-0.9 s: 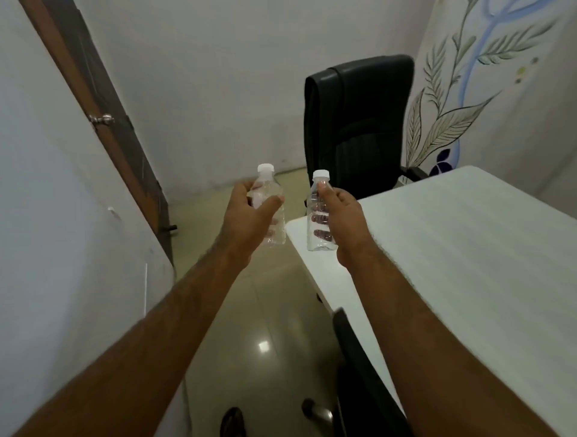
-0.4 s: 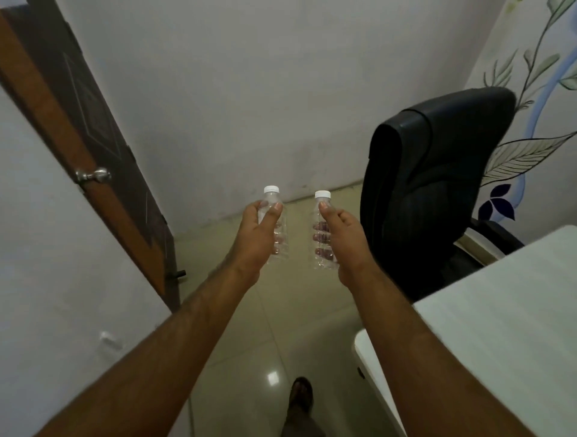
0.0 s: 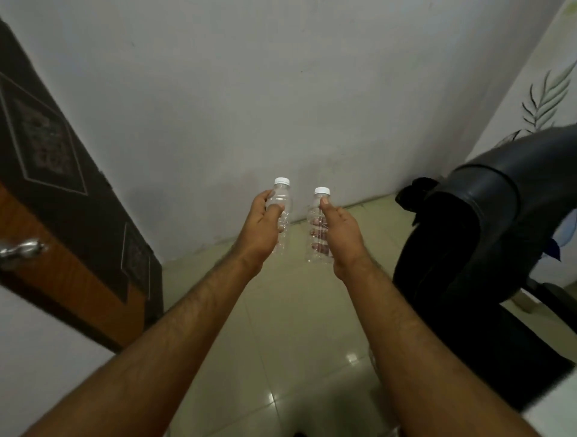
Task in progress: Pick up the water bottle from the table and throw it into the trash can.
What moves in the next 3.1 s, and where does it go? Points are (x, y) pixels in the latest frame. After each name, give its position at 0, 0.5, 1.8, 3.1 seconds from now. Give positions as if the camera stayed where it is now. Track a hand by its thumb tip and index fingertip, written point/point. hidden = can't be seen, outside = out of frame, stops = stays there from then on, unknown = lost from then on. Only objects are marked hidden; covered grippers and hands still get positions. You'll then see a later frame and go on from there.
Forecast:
clear plastic bottle with red label: (279, 214) (309, 124) (428, 115) (430, 167)
clear ribbed plastic bottle: (320, 225) (327, 130) (438, 121) (435, 173)
left hand: (278, 197)/(277, 187) (314, 117)/(311, 114) (432, 114)/(431, 112) (428, 167)/(428, 168)
right hand: (320, 194)/(312, 205) (330, 115)/(327, 124) (440, 115)/(442, 121) (434, 171)/(433, 174)

